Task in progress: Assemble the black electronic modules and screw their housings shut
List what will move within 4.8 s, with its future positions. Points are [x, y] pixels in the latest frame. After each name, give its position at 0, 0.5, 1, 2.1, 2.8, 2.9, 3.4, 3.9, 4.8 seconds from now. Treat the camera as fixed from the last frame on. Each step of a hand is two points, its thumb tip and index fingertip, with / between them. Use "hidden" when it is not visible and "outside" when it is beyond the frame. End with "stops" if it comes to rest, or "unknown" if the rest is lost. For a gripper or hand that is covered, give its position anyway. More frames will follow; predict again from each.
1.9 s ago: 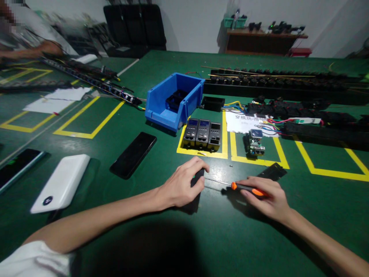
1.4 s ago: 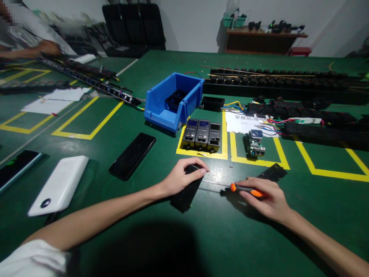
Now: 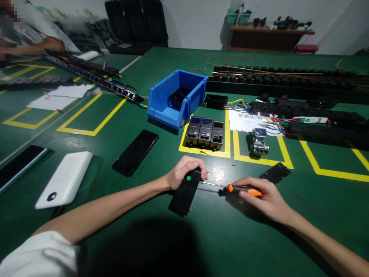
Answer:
left hand: [200, 162]/[203, 179] [201, 164]/[202, 180] [201, 165]/[202, 180] [202, 165]/[202, 180] [201, 164]/[201, 180] [201, 164]/[201, 180] [201, 163]/[201, 179] [201, 163]/[201, 179] [203, 161]/[203, 167]
right hand: [239, 192]/[233, 188] [233, 196]/[228, 198] [233, 192]/[228, 195] [247, 179]/[236, 185] [241, 195]/[236, 195] [241, 195]/[236, 192] [238, 189]/[236, 191] [239, 194]/[237, 189] [238, 193]/[234, 187]

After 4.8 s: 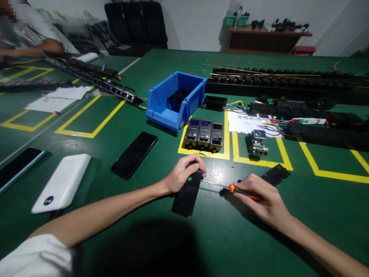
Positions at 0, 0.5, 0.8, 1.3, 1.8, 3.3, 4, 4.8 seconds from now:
black module with blue display: [187, 192] [187, 192] [187, 193] [190, 192] [197, 188] [192, 185] stops
left hand: [202, 164]/[202, 170] [203, 165]/[204, 172] [203, 166]/[203, 172] [197, 162]/[205, 171] [203, 175]/[202, 164] [205, 180]/[209, 172] stops
right hand: [238, 196]/[234, 190] [236, 192]/[232, 191] [237, 198]/[233, 191] [238, 197]/[234, 190] [242, 195]/[239, 189] [243, 185]/[240, 183] [242, 194]/[240, 191] [244, 192]/[241, 188]

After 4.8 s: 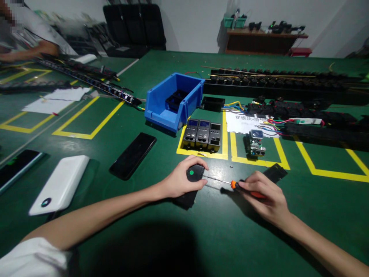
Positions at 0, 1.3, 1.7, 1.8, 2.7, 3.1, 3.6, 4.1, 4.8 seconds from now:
orange and black screwdriver: [236, 185] [237, 184] [236, 184] [237, 183] [227, 183] [227, 187] stops
black module with blue display: [190, 185] [191, 185] [191, 185] [190, 185] [189, 189] [207, 203] [188, 209] [187, 215] [181, 191]
left hand: [205, 181]/[208, 171] [207, 182]/[209, 171] [208, 180]/[209, 169] [207, 177]/[209, 167] [207, 180]/[209, 172] [212, 218]/[224, 217] [212, 259]/[206, 259] [198, 263]/[206, 271] [178, 218]/[195, 207]
right hand: [242, 191]/[239, 187] [242, 187]/[238, 182] [239, 187]/[236, 183] [240, 185]/[236, 182] [231, 190]/[225, 184] [229, 198]/[222, 187] [221, 202]/[211, 201] [215, 212]/[207, 202] [217, 216]/[207, 206]

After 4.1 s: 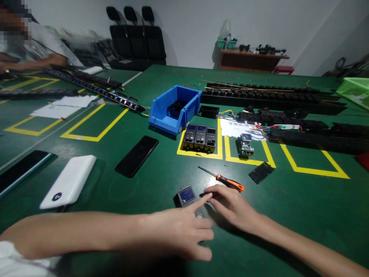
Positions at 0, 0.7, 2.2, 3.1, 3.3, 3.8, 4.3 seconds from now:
black module with blue display: [188, 200] [182, 182] [176, 154] [186, 144] [187, 142] [193, 138] [193, 137]
black module with blue display: [190, 136] [190, 136] [192, 137] [197, 140] [198, 139] [203, 138] [203, 138]
black module with blue display: [200, 138] [200, 138] hidden [208, 140] [209, 139] [214, 139] [214, 138]
empty black module housing: [210, 139] [210, 139] hidden [218, 140] [219, 139] [225, 140] [236, 145]
left hand: [197, 243]/[204, 250] [180, 208]/[194, 198] [173, 168]/[183, 144] [183, 159]/[183, 139] [185, 157]/[185, 136] [190, 151]/[190, 130] [195, 165]/[202, 146]
right hand: [212, 200]/[205, 193] [213, 204]/[204, 196] [194, 149]/[192, 125] [216, 154]/[212, 128] [217, 154]/[213, 128] [221, 153]/[219, 129] [230, 161]/[228, 127]

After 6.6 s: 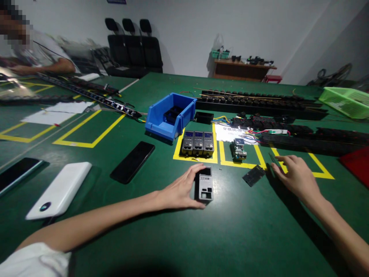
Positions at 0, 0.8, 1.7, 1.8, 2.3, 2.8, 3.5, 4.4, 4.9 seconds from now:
orange and black screwdriver: [278, 163] [281, 173] stops
empty black module housing: [205, 185] [204, 182] [197, 184] [195, 179] [205, 182] [210, 180] stops
flat black cover plate: [254, 175] [252, 179] [191, 162] [190, 162] [189, 164] [194, 175] [195, 184] [194, 183] [189, 188]
green circuit board with display: [239, 150] [239, 150] [239, 150] [239, 150] [239, 150] [239, 150] [238, 150] [230, 157] [202, 179]
left hand: [205, 212]/[207, 167] [201, 205]/[202, 163] [194, 180]/[189, 155] [193, 174]/[189, 153] [192, 169]/[188, 152] [195, 181]/[197, 161] [195, 186]/[200, 167] [195, 186]/[200, 167] [196, 210]/[196, 160]
right hand: [271, 166]/[274, 159] [245, 185]/[251, 164] [197, 193]/[187, 170] [194, 190]/[186, 165] [210, 203]/[210, 164] [212, 198]/[210, 164] [233, 160]/[234, 142] [226, 173]/[228, 145] [201, 204]/[204, 163]

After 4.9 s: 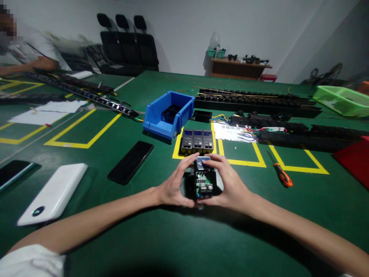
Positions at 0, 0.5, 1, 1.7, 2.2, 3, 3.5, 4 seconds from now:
empty black module housing: [214, 183] [209, 181] [212, 181] [219, 180] [218, 181] [219, 179] [220, 177] [218, 181]
green circuit board with display: [204, 178] [197, 176] [198, 175] [197, 170] [197, 171] [199, 171] [199, 168] [202, 170]
left hand: [197, 209]/[197, 159] [195, 197]/[195, 159] [195, 194]/[195, 157] [195, 187]/[192, 155] [194, 189]/[193, 155] [195, 189]/[195, 154] stops
right hand: [202, 203]/[205, 161] [207, 209]/[204, 160] [212, 199]/[212, 164] [219, 198]/[220, 166] [218, 199]/[220, 167] [221, 199]/[225, 168] [223, 201]/[229, 168] [221, 209]/[227, 170]

